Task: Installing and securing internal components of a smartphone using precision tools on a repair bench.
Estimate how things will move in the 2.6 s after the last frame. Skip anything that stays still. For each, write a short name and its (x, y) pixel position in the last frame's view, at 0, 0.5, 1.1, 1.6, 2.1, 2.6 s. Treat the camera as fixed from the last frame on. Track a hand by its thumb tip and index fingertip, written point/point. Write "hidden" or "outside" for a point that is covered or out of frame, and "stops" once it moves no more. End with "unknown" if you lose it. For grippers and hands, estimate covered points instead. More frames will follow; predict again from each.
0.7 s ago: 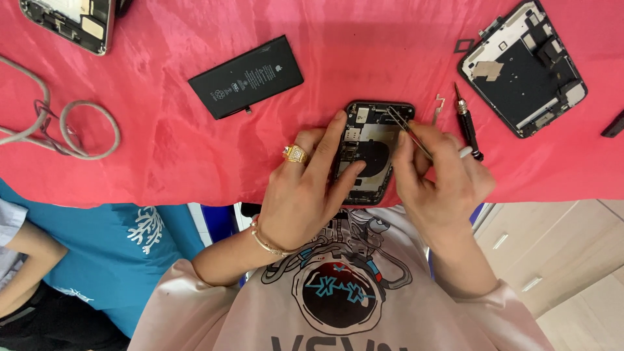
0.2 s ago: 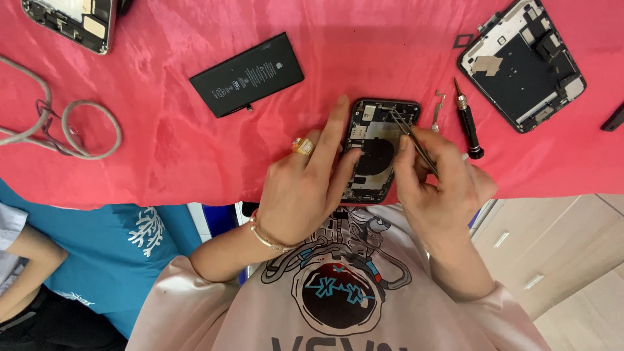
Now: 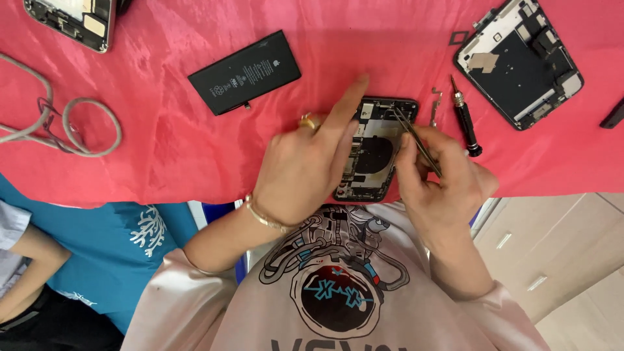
opened smartphone chassis: (375, 149) (382, 163) (378, 164) (372, 163) stops
metal tweezers: (418, 143) (411, 153) (400, 157) (391, 156) stops
left hand: (354, 128)/(359, 81) (345, 136)/(345, 128) (339, 141)/(340, 131) stops
right hand: (408, 134)/(417, 133) (403, 142)/(409, 141) (391, 147)/(400, 144) (385, 148)/(390, 145) stops

